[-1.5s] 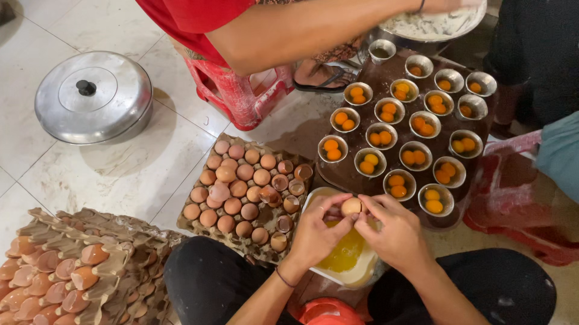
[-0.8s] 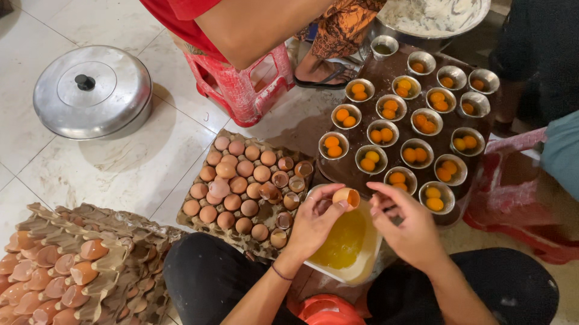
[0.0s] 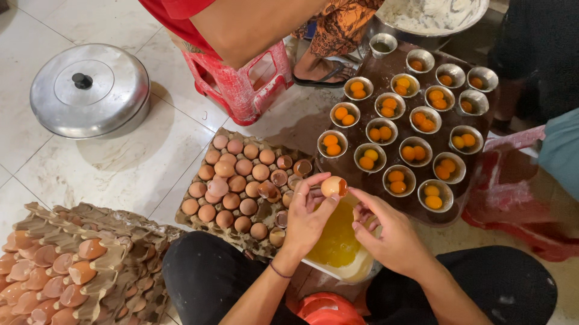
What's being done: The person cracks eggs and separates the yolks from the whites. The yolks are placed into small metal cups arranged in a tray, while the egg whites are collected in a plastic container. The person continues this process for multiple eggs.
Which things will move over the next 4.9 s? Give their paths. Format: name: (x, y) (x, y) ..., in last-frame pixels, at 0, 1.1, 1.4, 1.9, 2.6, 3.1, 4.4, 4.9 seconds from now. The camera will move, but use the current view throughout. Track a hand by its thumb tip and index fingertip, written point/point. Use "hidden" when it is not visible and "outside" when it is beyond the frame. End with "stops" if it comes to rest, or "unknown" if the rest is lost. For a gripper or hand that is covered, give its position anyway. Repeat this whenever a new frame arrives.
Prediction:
brown egg: (334, 187) (334, 187) (333, 185) (335, 185) (355, 157) (363, 62) (374, 173) (325, 198)
left hand: (337, 196)/(330, 177) (338, 196)/(331, 177) (336, 194)/(327, 177) (339, 193)/(328, 178) (354, 163)/(345, 153) (367, 66)/(351, 63) (364, 186)/(373, 163) (326, 199)/(328, 183)
right hand: (357, 226)/(349, 190) (353, 229)/(351, 186) (351, 231)/(347, 189) (351, 232)/(353, 182) (395, 148)/(395, 127) (409, 103)/(412, 94) (407, 152)/(407, 136) (343, 205)/(339, 187)

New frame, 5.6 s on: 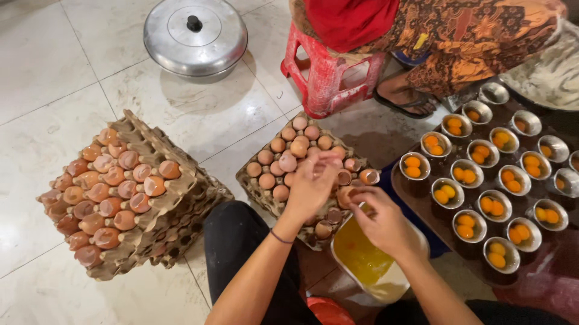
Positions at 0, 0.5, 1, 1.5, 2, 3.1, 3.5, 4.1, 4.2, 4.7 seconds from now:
brown egg: (347, 196) (342, 199) (337, 202) (332, 204) stops
brown egg: hidden hidden (377, 237) (423, 279) (422, 278) (452, 229) (441, 222) (433, 214) stops
left hand: (340, 161)/(339, 155) (341, 159)/(341, 152) (391, 191)/(395, 192) (441, 227)/(438, 230) (451, 234)/(451, 235) (452, 241)/(446, 218) (439, 231)/(434, 213) (431, 222)/(428, 206) (430, 222)/(427, 206) (429, 215)/(425, 205)
right hand: (349, 204)/(350, 201) (306, 227)/(319, 218) (375, 242)/(374, 224) (413, 281)/(421, 267) (411, 284)/(422, 266) (453, 241)/(452, 222) (444, 231)/(444, 216) (436, 222)/(444, 210) (438, 223)/(445, 210) (449, 223)/(455, 206)

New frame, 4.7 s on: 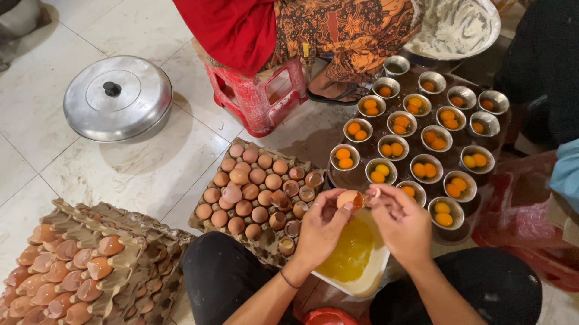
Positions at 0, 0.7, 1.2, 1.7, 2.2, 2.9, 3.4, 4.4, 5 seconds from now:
brown egg: (350, 200) (344, 206) (343, 205) (342, 205) (343, 207) (340, 207) (344, 207) stops
left hand: (349, 204)/(347, 194) (342, 202)/(344, 203) (341, 202)/(341, 203) (340, 199)/(340, 204) (341, 199)/(339, 209) (340, 198)/(333, 212) (340, 198)/(339, 209) stops
right hand: (371, 204)/(372, 186) (365, 221)/(361, 194) (362, 224)/(357, 200) (360, 225)/(357, 193) (359, 227)/(355, 196) (355, 237)/(354, 193) (355, 237)/(352, 193) (358, 232)/(366, 185) (357, 234)/(357, 191)

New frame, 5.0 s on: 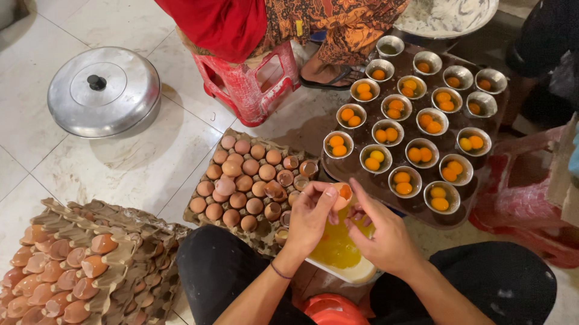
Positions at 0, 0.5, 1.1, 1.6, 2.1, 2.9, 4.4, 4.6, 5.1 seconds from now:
brown egg: (339, 195) (338, 196) (338, 192) (384, 157) (456, 109) (459, 129) hidden hidden (264, 230)
left hand: (334, 190)/(335, 196) (337, 190)/(331, 197) (332, 185)/(347, 185) (397, 148)/(399, 149) (481, 103)/(463, 98) (488, 120)/(472, 113) (251, 166)/(250, 158) (250, 166)/(248, 160) (324, 219)/(320, 213)
right hand: (352, 224)/(351, 180) (349, 226)/(354, 180) (363, 217)/(367, 175) (468, 156)/(477, 137) (529, 151)/(535, 141) (520, 145)/(540, 133) (252, 236)/(262, 232) (244, 229)/(246, 224) (332, 228)/(332, 207)

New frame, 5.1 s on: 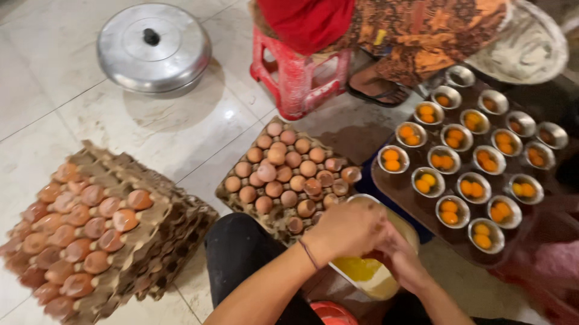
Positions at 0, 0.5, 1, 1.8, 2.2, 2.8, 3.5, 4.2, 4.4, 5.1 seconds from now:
brown egg: hidden (410, 266) (422, 268) (430, 246) (409, 222) (403, 224) (400, 225) (403, 229) (400, 228) (403, 220)
left hand: (386, 229)/(377, 223) (405, 280)/(392, 262) (419, 276)/(402, 259) (430, 244)/(422, 254) (419, 231)/(415, 213) (412, 232)/(406, 216) (408, 230)/(403, 217) (413, 237)/(412, 220) (410, 235)/(409, 221) (410, 226)/(410, 213)
right hand: (372, 240)/(371, 219) (401, 271)/(409, 256) (409, 273)/(422, 256) (441, 237)/(416, 231) (411, 234)/(409, 213) (407, 236)/(402, 217) (404, 235)/(399, 220) (405, 239)/(402, 220) (407, 238)/(400, 218) (411, 227)/(413, 214)

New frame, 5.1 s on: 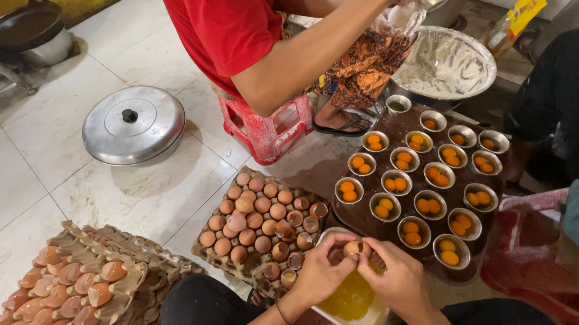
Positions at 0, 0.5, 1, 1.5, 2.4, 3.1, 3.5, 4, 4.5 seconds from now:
brown egg: (355, 250) (351, 241) (348, 237) (347, 236) (351, 231) (353, 229) (367, 206) (386, 122) (389, 115)
left hand: (358, 256)/(358, 242) (353, 245)/(349, 232) (350, 243)/(344, 229) (351, 244)/(344, 228) (351, 239)/(344, 223) (354, 238)/(345, 222) (366, 212)/(358, 201) (391, 126)/(380, 117) (398, 119)/(389, 108)
right hand: (364, 256)/(363, 242) (379, 253)/(375, 228) (364, 269)/(362, 232) (365, 264)/(363, 232) (370, 261)/(366, 234) (372, 266)/(368, 234) (402, 235)/(405, 217) (421, 221)/(419, 210) (433, 219)/(431, 211)

